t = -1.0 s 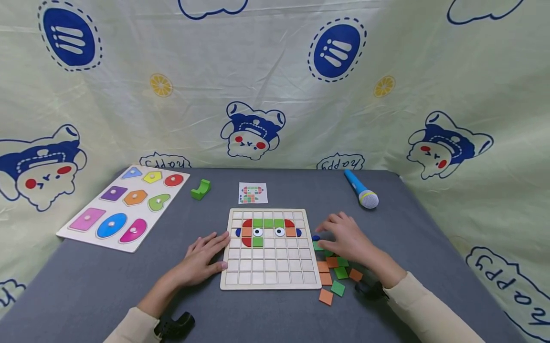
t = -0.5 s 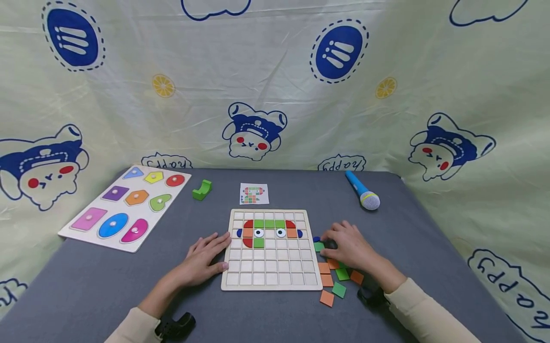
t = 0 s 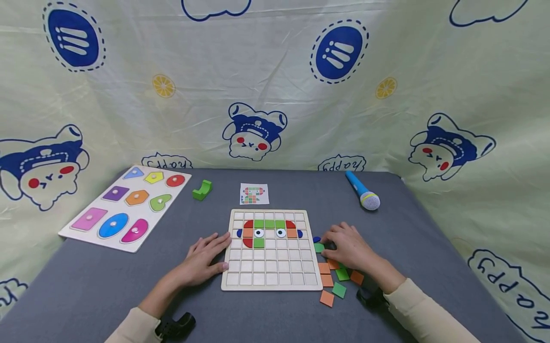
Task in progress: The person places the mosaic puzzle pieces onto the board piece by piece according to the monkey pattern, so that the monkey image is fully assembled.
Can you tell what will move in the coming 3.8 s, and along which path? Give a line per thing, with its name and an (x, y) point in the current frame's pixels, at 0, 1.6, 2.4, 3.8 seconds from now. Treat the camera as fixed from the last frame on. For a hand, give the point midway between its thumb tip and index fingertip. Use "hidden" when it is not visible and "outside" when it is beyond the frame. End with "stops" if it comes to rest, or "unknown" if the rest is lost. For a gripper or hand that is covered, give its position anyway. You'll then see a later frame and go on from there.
green square tile: (319, 248) (282, 243) stops
right hand: (330, 248) (295, 243) (296, 240) (349, 250)

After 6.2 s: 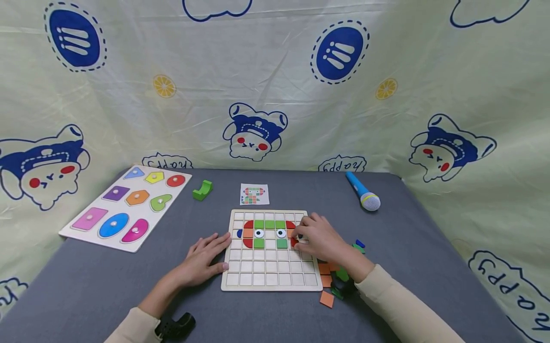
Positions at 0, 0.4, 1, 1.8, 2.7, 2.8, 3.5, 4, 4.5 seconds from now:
green quarter-circle tile: (330, 253) (330, 253) (330, 253) (330, 253) (327, 250) (328, 250) (328, 249) (295, 245) (256, 251)
right hand: (302, 241) (300, 242) (311, 235) (343, 252) (333, 251) (336, 251) (340, 250) (307, 246) (270, 251)

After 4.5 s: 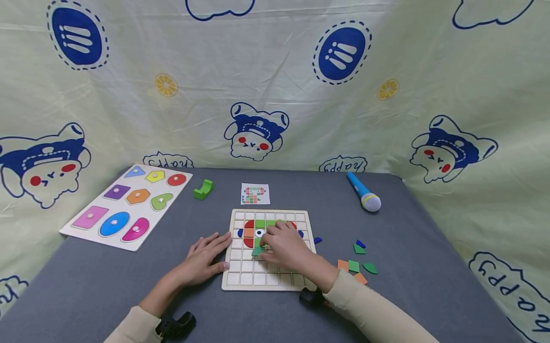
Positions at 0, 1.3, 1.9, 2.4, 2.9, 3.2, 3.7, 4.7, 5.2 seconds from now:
orange square tile: (325, 269) (325, 269) (325, 269) (325, 269) (324, 269) (324, 267) (325, 266) (277, 251) (261, 253)
right hand: (271, 251) (263, 253) (298, 246) (331, 259) (337, 266) (336, 265) (336, 266) (290, 250) (275, 251)

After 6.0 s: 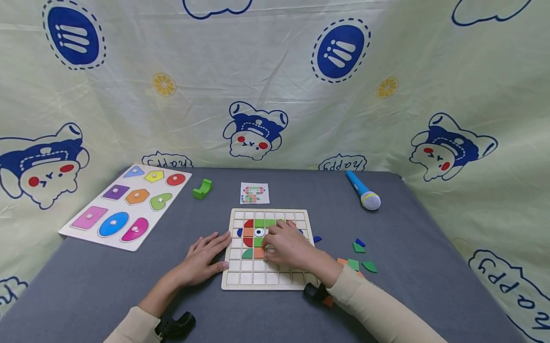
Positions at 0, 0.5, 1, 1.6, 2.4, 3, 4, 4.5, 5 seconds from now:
orange square tile: (327, 280) (327, 280) (327, 280) (328, 281) (321, 271) (281, 253) (270, 253) stops
right hand: (275, 251) (301, 253) (329, 276) (336, 282) (329, 272) (291, 253) (281, 252) (284, 250) (308, 242)

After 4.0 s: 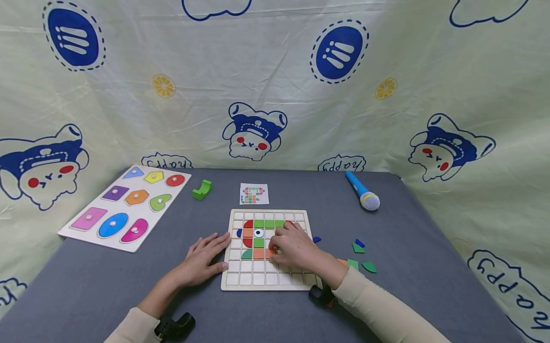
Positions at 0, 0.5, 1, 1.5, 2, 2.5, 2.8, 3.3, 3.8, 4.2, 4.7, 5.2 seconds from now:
lime green square tile: hidden hidden (342, 276) (342, 276) (342, 276) (340, 278) (336, 275) (294, 266) (254, 262) (247, 263) stops
right hand: (281, 253) (284, 251) (308, 242) (346, 248) (350, 273) (347, 273) (344, 273) (306, 265) (267, 262) (260, 263) (258, 265) (272, 259)

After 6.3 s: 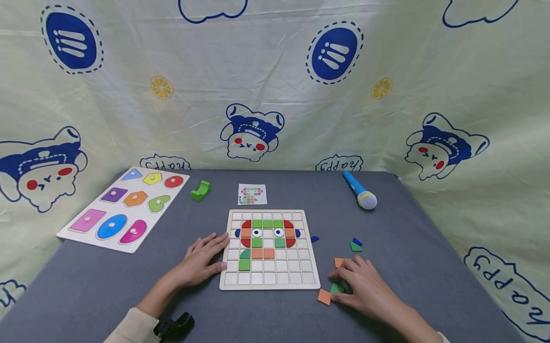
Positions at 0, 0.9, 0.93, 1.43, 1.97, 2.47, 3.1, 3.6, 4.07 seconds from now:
green square tile: (336, 290) (336, 281) (335, 280) (299, 265) (264, 264) (257, 264) stops
right hand: (338, 286) (346, 282) (345, 281) (311, 266) (277, 263) (271, 262) (270, 263) (278, 259) (311, 259)

